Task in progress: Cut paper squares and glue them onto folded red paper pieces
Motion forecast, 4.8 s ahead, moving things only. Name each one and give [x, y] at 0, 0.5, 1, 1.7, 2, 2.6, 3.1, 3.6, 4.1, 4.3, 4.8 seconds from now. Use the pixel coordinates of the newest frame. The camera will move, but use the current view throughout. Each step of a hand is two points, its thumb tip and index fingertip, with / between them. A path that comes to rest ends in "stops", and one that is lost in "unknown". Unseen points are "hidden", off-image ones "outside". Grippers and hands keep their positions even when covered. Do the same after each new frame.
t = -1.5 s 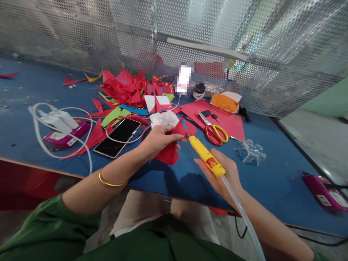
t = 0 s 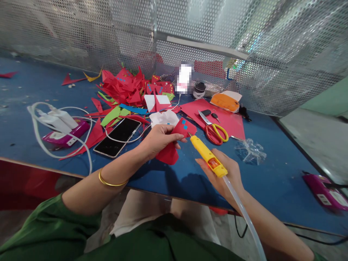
yellow hot glue gun: [209, 156] [209, 157] [208, 158] [208, 158] [215, 152] [220, 143] [224, 138] [221, 140] [222, 142] stops
folded red paper with blue dots: [175, 141] [175, 141] [175, 142] [175, 142] [173, 140] [180, 156] [175, 150] stops
left hand: [186, 136]/[185, 137] [186, 137]/[185, 138] [186, 137]/[185, 139] [186, 137]/[185, 138] [184, 133]/[183, 135] [192, 150]/[191, 151] [208, 161]/[208, 159] [222, 172]/[221, 179] [221, 172]/[223, 182] stops
right hand: [198, 158]/[214, 169] [198, 160]/[215, 170] [197, 159]/[214, 170] [196, 159]/[212, 169] [200, 157]/[208, 159] [210, 146]/[216, 144] [214, 142]/[221, 139] [214, 145]/[220, 141] [215, 146]/[222, 144] stops

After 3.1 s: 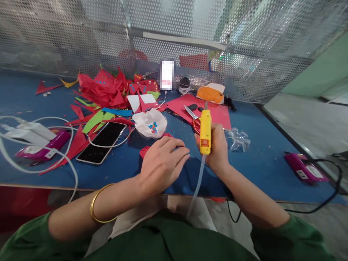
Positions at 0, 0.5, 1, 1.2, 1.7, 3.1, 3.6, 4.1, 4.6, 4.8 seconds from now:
yellow hot glue gun: [206, 132] [203, 134] [204, 136] [204, 135] [203, 137] [203, 140] stops
left hand: [190, 156]/[191, 154] [204, 165]/[204, 171] [203, 165]/[206, 174] [204, 164]/[207, 175] [203, 163]/[206, 174] [206, 170]/[196, 174] [203, 166]/[199, 174] [201, 165]/[204, 175] [203, 167]/[202, 178] [202, 167]/[201, 180]
right hand: [198, 136]/[203, 133] [198, 140]/[202, 135] [198, 140]/[203, 138] [198, 140]/[203, 137] [198, 142]/[202, 139] [196, 144]/[202, 142] stops

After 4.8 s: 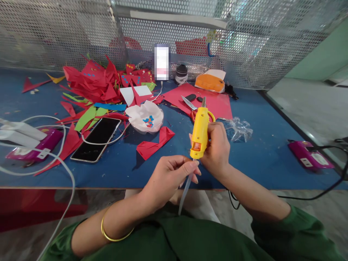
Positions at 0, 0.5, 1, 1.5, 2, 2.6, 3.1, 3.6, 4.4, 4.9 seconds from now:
yellow hot glue gun: [200, 133] [200, 129] [202, 123] [210, 114] [197, 118] [200, 112] [200, 105] [195, 121] [195, 124] [195, 126]
folded red paper with blue dots: [156, 145] [156, 145] [156, 145] [163, 147] [159, 141] [154, 132] [153, 131] [154, 132] stops
left hand: [200, 161]/[199, 175] [189, 151]/[196, 159] [167, 141]/[169, 136] [165, 124]/[167, 127] [171, 116]/[175, 126] [165, 122]/[165, 123] [165, 118]/[163, 120] [164, 121]/[166, 121] stops
right hand: [193, 136]/[201, 136] [193, 135]/[201, 133] [188, 132]/[199, 128] [190, 122]/[195, 121] [184, 129]/[189, 129] [189, 125]/[193, 118] [200, 107]/[193, 116] [196, 135]/[190, 134] unknown

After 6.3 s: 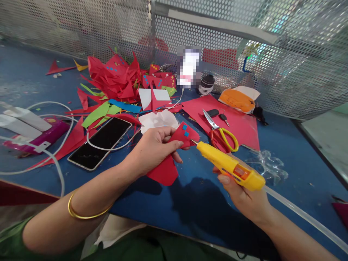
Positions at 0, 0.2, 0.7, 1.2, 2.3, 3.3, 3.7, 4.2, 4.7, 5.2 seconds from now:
yellow hot glue gun: [230, 165] [232, 167] [235, 157] [259, 136] [269, 152] stops
folded red paper with blue dots: [170, 154] [170, 154] [170, 155] [170, 151] [133, 128] [133, 129] [133, 129] [134, 131] [134, 133] [138, 134]
left hand: [184, 142]/[188, 143] [185, 142]/[188, 143] [186, 144]/[187, 144] [186, 139]/[184, 138] [144, 113]/[145, 110] [143, 112]/[144, 112] [142, 113]/[145, 112] [143, 114]/[146, 111] [145, 116]/[145, 114] [147, 116]/[148, 114]
right hand: [217, 174]/[218, 177] [220, 175]/[214, 175] [227, 164]/[218, 167] [254, 139]/[245, 150] [209, 122]/[200, 123] [166, 128]/[169, 131] [167, 129]/[169, 131] [166, 126]/[164, 127] [167, 121]/[164, 123] [169, 124]/[165, 123]

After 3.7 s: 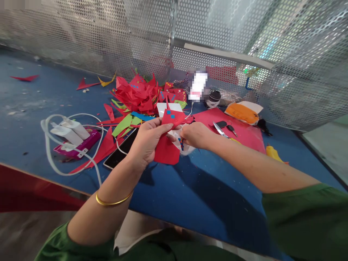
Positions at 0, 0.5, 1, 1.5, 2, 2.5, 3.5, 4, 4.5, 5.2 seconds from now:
folded red paper with blue dots: [167, 137] [168, 139] [168, 140] [170, 141] [177, 149] [204, 166] [203, 174] [204, 174] [206, 173] [207, 173]
left hand: [176, 125]/[177, 124] [178, 125]/[176, 123] [179, 127]/[176, 125] [179, 128]/[178, 125] [190, 137]/[189, 134] [220, 160]/[221, 161] [219, 167]/[219, 168] [218, 166]/[217, 168] [223, 166]/[219, 167] [222, 170]/[216, 165]
right hand: [184, 137]/[185, 139] [184, 135]/[182, 136] [187, 131]/[184, 132] [190, 133]/[186, 132] [207, 129]/[209, 134] [231, 160]/[234, 164] [224, 160]/[223, 166] [224, 159]/[221, 165] [226, 160]/[227, 164] [235, 165]/[238, 170]

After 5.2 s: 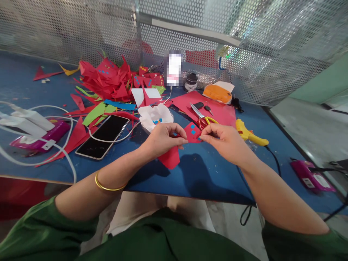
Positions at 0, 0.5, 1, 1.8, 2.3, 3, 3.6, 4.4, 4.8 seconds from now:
folded red paper with blue dots: [177, 146] [174, 149] [173, 150] [173, 150] [173, 151] [173, 151] [175, 148] [185, 138] [188, 141]
tiny blue paper piece: hidden hidden hidden [191, 142] [190, 143] [190, 143] [193, 141] [205, 138] [208, 143]
left hand: [189, 141]/[185, 138] [188, 142]/[188, 145] [188, 144]/[188, 148] [189, 144]/[188, 148] [189, 145]/[188, 149] [189, 146]/[188, 149] [188, 139]/[187, 148] [184, 135]/[184, 136] [188, 137]/[186, 141]
right hand: [200, 135]/[203, 140] [194, 137]/[197, 141] [192, 137]/[195, 142] [194, 136]/[196, 135] [190, 141]/[191, 132] [190, 142]/[190, 135] [194, 135]/[193, 132] [220, 121]/[216, 121] [204, 126]/[203, 128]

